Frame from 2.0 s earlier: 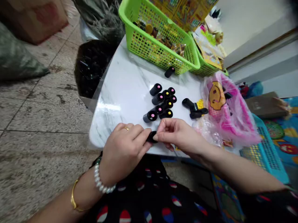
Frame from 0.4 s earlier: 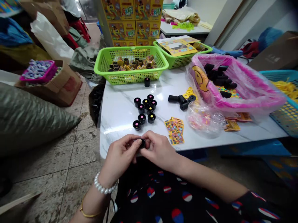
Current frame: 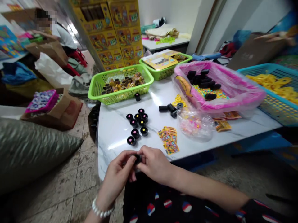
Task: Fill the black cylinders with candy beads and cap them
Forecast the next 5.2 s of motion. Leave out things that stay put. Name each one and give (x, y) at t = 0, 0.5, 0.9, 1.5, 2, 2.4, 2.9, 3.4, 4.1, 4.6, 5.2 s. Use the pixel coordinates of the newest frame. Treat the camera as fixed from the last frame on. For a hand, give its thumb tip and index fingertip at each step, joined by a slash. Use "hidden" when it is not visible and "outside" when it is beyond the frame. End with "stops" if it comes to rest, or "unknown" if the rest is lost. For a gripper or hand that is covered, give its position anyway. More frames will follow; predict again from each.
black cylinder with pink dot: (137, 159) (131, 149) (132, 143) stops
black cylinder with pink dot: (163, 109) (163, 109) (163, 109) (158, 130) (152, 153) (149, 153) (153, 153) (153, 154) (149, 151) (152, 150) (151, 152)
left hand: (138, 158)/(137, 155) (138, 150)/(128, 148) unknown
right hand: (136, 165)/(136, 158) (191, 149)/(187, 139) (199, 118)/(195, 119) (191, 121)/(188, 123) (190, 131)/(189, 126) (152, 158)/(152, 154) (149, 156)/(150, 154) (150, 155)/(149, 156) (150, 154)/(151, 156) (153, 159)/(143, 150) (148, 154)/(146, 150)

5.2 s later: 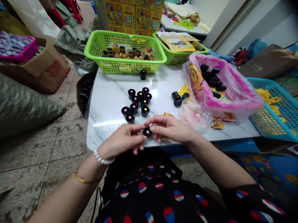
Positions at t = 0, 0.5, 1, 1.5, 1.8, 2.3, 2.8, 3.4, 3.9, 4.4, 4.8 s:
black cylinder with pink dot: (147, 133) (147, 133) (118, 140) (129, 140) (131, 144) (132, 141) (134, 137) (133, 138) (134, 137) (126, 128) (120, 121)
left hand: (149, 137)/(153, 132) (146, 140)/(153, 136) (122, 144)/(122, 144) (130, 144)/(129, 134) (129, 151)/(132, 135) (131, 141)/(129, 136) (135, 135)/(130, 138) (137, 134)/(134, 134) (136, 139)/(132, 135) unknown
right hand: (149, 132)/(145, 128) (143, 134)/(148, 128) (193, 108)/(193, 109) (143, 140)/(141, 133) (130, 153)/(130, 140) (134, 144)/(132, 139) (138, 142)/(132, 136) (138, 142)/(133, 140) (139, 137)/(133, 138) (147, 138)/(144, 128) (176, 100)/(179, 97)

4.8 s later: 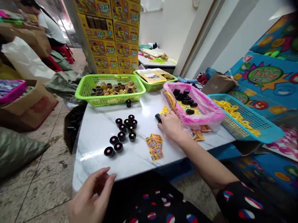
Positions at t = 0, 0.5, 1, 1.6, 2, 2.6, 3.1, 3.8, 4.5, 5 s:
black cylinder with pink dot: (161, 122) (160, 125) (140, 159) (141, 157) (140, 160) (140, 160) (140, 161) (137, 162) (141, 159) (144, 161)
black cylinder with pink dot: (158, 117) (154, 123) stops
left hand: (114, 177)/(107, 169) (131, 182)/(131, 176) (144, 163)/(142, 154) (145, 161)/(143, 151) (144, 163)/(142, 153) (144, 163)/(142, 153) (142, 165)/(142, 156) (138, 166)/(142, 156) (144, 159)/(147, 156) (145, 159)/(148, 156)
right hand: (160, 122)/(162, 119) (159, 128)/(159, 124) (152, 166)/(148, 165) (177, 132)/(175, 134) (177, 131)/(173, 132) (178, 128)/(178, 130) (143, 159)/(143, 156) (140, 162)/(140, 159) (146, 161)/(141, 146) (146, 164)/(140, 152)

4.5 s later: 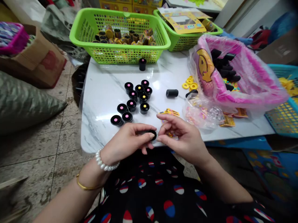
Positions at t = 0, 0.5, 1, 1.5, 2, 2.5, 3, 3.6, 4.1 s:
black cylinder with pink dot: (151, 135) (154, 137) (154, 136) (154, 132) (147, 130) (137, 122) stops
black cylinder with pink dot: (172, 94) (172, 94) (172, 94) (172, 94) (172, 94) (171, 93) (154, 139) (157, 136) (159, 136)
left hand: (155, 136)/(158, 132) (156, 136)/(160, 132) (156, 134)/(159, 134) (162, 134)/(159, 133) (141, 142)/(135, 132) (142, 150)/(144, 145) (155, 148)/(164, 133) (159, 141)/(160, 128) (157, 141)/(158, 132)
right hand: (157, 139)/(154, 120) (157, 141)/(151, 126) (159, 139)/(152, 129) (156, 141)/(150, 129) (146, 137)/(146, 127) (177, 100)/(170, 89) (162, 145)/(160, 132) (198, 111)/(196, 112) (168, 138)/(168, 135)

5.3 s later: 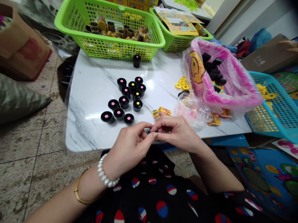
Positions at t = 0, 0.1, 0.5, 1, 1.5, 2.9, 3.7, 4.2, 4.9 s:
black cylinder with pink dot: (119, 114) (119, 114) (119, 114) (119, 114) (119, 114) (119, 114) (119, 114) (121, 112) (126, 103)
black cylinder with pink dot: (108, 117) (108, 117) (108, 117) (108, 117) (108, 117) (108, 117) (108, 117) (113, 115) (112, 112)
black cylinder with pink dot: (129, 119) (129, 119) (129, 119) (129, 119) (129, 119) (129, 119) (129, 119) (129, 119) (135, 108)
black cylinder with pink dot: (149, 131) (151, 131) (157, 132) (159, 134) (157, 138) (150, 141) (147, 109) (145, 99) (144, 97)
black cylinder with yellow dot: (133, 85) (133, 85) (133, 85) (133, 85) (133, 85) (133, 85) (133, 85) (133, 85) (129, 81)
black cylinder with pink dot: (126, 92) (126, 92) (126, 92) (126, 92) (126, 92) (126, 92) (126, 92) (126, 92) (122, 86)
black cylinder with pink dot: (124, 102) (124, 102) (124, 102) (124, 102) (124, 102) (124, 102) (124, 102) (124, 102) (127, 94)
black cylinder with pink dot: (114, 105) (114, 105) (114, 105) (114, 105) (114, 105) (114, 105) (114, 105) (111, 104) (118, 96)
left hand: (156, 134)/(157, 132) (156, 134)/(157, 130) (159, 134)/(159, 129) (159, 134)/(161, 133) (157, 132)/(156, 139) (155, 146)/(157, 141) (105, 138)/(76, 114) (126, 120)/(101, 77) (131, 113)/(112, 67)
right hand: (153, 136)/(152, 134) (153, 136)/(152, 132) (157, 139)/(152, 132) (158, 137)/(154, 135) (157, 141)/(151, 132) (149, 139)/(152, 134) (146, 121)/(150, 102) (143, 115)/(144, 74) (134, 121)/(128, 77)

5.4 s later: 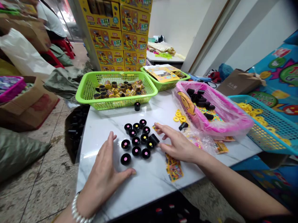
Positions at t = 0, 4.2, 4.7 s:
black cylinder with pink dot: (154, 140) (155, 133) (155, 133)
right hand: (161, 145)/(154, 124) (218, 98)/(215, 99) (203, 95)/(201, 92)

